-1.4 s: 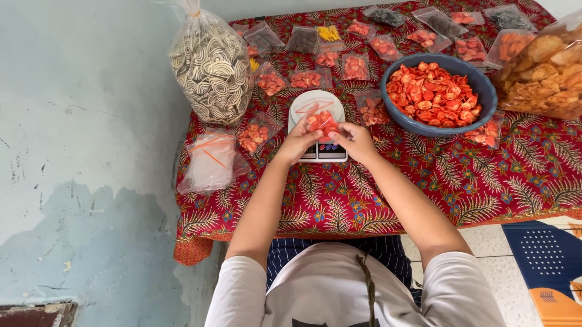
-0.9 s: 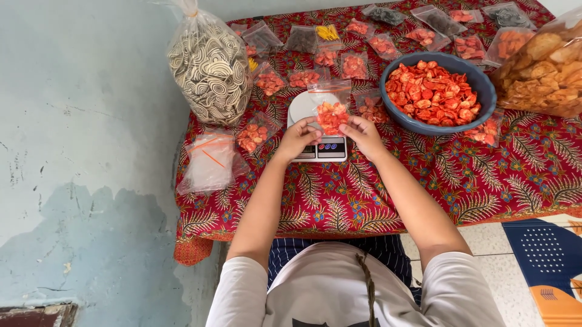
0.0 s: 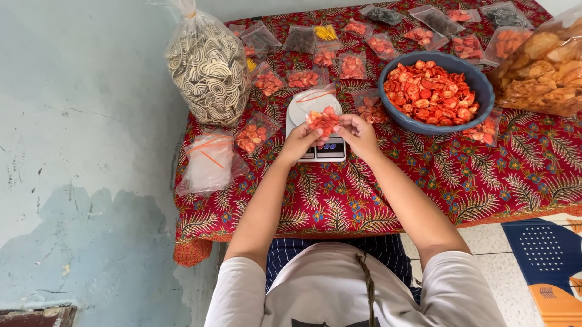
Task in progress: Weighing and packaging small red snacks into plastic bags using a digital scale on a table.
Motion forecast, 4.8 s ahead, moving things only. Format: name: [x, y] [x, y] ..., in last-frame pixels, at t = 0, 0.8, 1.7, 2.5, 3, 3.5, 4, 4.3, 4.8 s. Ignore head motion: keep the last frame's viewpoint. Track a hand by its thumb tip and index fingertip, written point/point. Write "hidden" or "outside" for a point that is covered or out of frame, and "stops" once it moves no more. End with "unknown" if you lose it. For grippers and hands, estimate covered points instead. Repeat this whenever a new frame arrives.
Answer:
small clear zip bag of red snacks: [323, 118] [324, 118] [319, 124] [275, 106] [309, 112] [309, 112] [313, 114] [312, 114] [318, 119]
left hand: [323, 131]/[325, 125] [324, 139]/[326, 122] [322, 128]/[318, 118] [277, 111]/[271, 110] [301, 120]/[292, 98] [288, 116]/[280, 108] [312, 134]/[308, 120] [299, 129]/[298, 105] [310, 129]/[313, 119]
right hand: [335, 128]/[336, 117] [334, 134]/[338, 114] [333, 129]/[334, 120] [337, 129]/[334, 122] [345, 124]/[346, 115] [343, 127]/[344, 118] [342, 128]/[347, 115] [342, 129]/[342, 117] [339, 133]/[330, 130]

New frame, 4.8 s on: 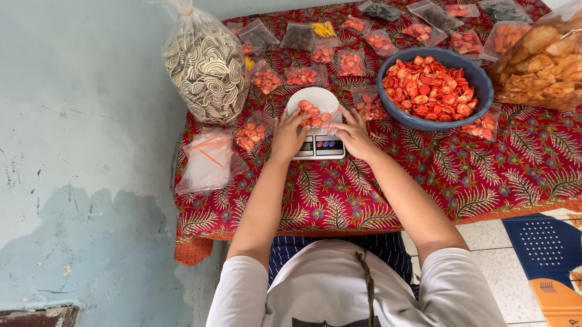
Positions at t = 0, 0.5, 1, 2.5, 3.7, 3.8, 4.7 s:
left hand: [308, 127]/[311, 116] [311, 130]/[313, 121] [314, 131]/[314, 122] [316, 134]/[316, 125] [319, 134]/[308, 108] [315, 128]/[305, 106] [298, 116]/[295, 102]
right hand: [336, 130]/[328, 127] [334, 126]/[329, 123] [329, 129]/[329, 127] [336, 123]/[329, 114] [339, 118]/[337, 108] [340, 117]/[338, 111] [349, 112]/[347, 103]

